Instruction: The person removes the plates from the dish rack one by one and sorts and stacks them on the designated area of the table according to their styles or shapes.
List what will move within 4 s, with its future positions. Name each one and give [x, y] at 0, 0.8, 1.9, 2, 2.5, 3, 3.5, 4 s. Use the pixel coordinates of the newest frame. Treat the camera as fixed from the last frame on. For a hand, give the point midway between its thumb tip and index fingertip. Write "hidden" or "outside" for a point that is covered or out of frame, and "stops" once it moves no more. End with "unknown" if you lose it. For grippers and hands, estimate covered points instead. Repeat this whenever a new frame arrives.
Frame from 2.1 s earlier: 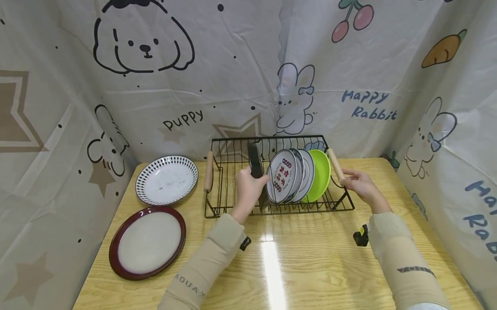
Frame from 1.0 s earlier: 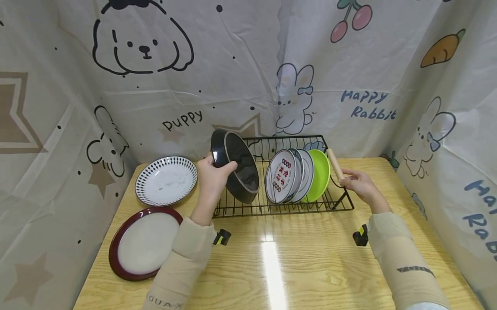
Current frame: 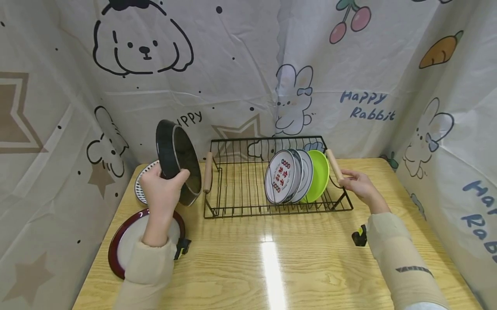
cream plate with dark red rim: [179, 162] [159, 185] [145, 228] [144, 229] [142, 234] [140, 239] stops
left hand: [179, 172] [161, 208] [154, 237] [154, 239] [151, 245] [149, 250] [148, 253] [151, 255]

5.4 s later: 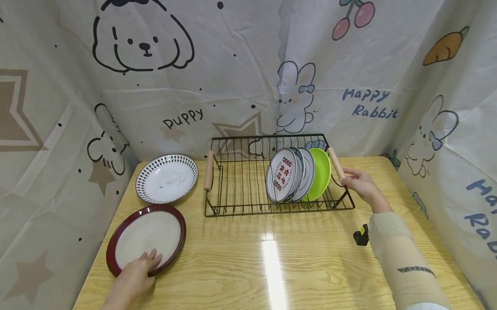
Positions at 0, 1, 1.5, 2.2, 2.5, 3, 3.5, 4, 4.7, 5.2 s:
left hand: [157, 263] [157, 261] [158, 230] [193, 164] [205, 163] [209, 166] stops
right hand: [332, 172] [332, 173] [332, 173] [332, 173] [332, 173] [332, 173] [332, 172] [335, 167] [319, 158] [320, 163]

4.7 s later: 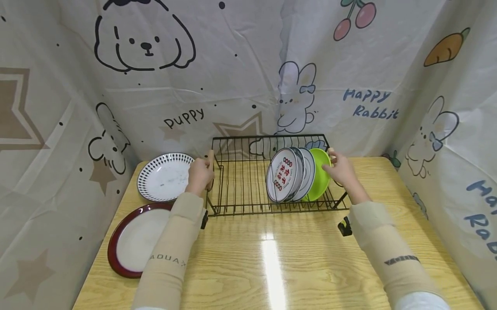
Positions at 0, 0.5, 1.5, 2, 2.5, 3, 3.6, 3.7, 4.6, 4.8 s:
lime green plate: [320, 175] [320, 175] [319, 174] [321, 164] [344, 137] [372, 140] [374, 174] [373, 178] [365, 187] [364, 188]
right hand: [320, 158] [321, 163] [320, 163] [327, 155] [353, 136] [380, 143] [382, 181] [379, 185] [365, 199] [363, 199]

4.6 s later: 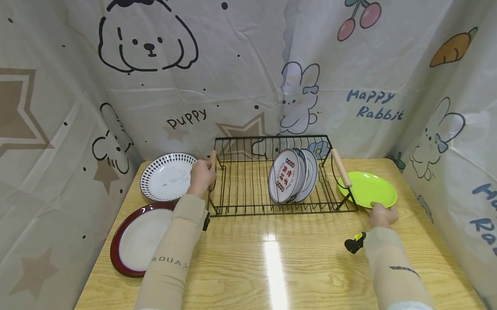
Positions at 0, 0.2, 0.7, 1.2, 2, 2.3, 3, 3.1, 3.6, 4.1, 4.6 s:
right hand: [369, 201] [367, 200] [365, 206] [363, 207] [367, 210] [381, 199] [353, 152] [343, 152] [311, 160] [306, 166] [306, 168]

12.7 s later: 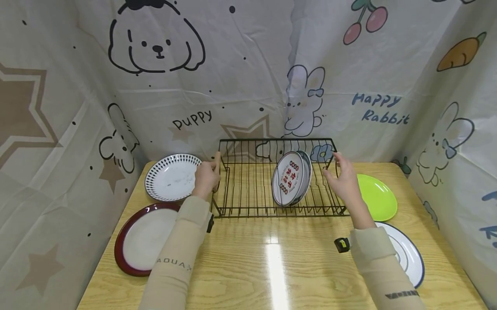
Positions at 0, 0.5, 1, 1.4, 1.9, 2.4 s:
right hand: [321, 161] [303, 167] [300, 169] stops

